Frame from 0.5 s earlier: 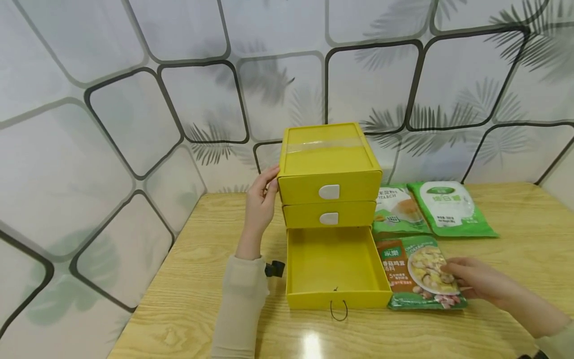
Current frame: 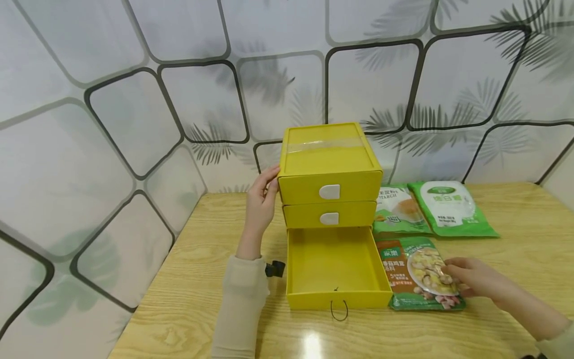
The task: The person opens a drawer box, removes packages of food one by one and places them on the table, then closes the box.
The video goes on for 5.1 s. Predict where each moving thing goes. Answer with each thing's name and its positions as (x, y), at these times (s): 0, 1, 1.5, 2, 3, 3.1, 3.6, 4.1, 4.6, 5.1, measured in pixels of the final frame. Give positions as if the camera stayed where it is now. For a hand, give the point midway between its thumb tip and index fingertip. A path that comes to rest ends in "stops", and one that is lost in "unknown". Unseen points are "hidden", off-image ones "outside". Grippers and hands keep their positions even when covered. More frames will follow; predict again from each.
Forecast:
right hand: (444, 264) (423, 243) (392, 226) (365, 250) (340, 317) (341, 323) (340, 335) (340, 335) (337, 325) (336, 308)

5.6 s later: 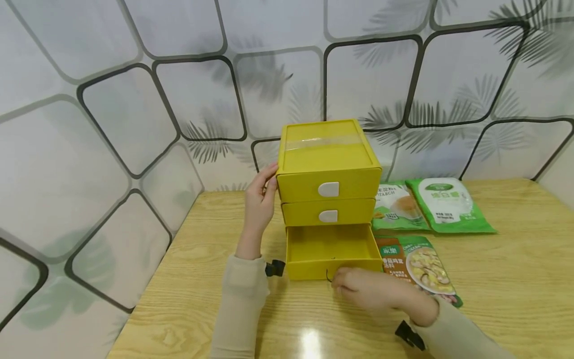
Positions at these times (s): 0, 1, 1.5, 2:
yellow drawer with black loop handle: (332, 252) (330, 242) (329, 238) (329, 236)
right hand: (333, 290) (329, 265) (329, 260) (332, 257)

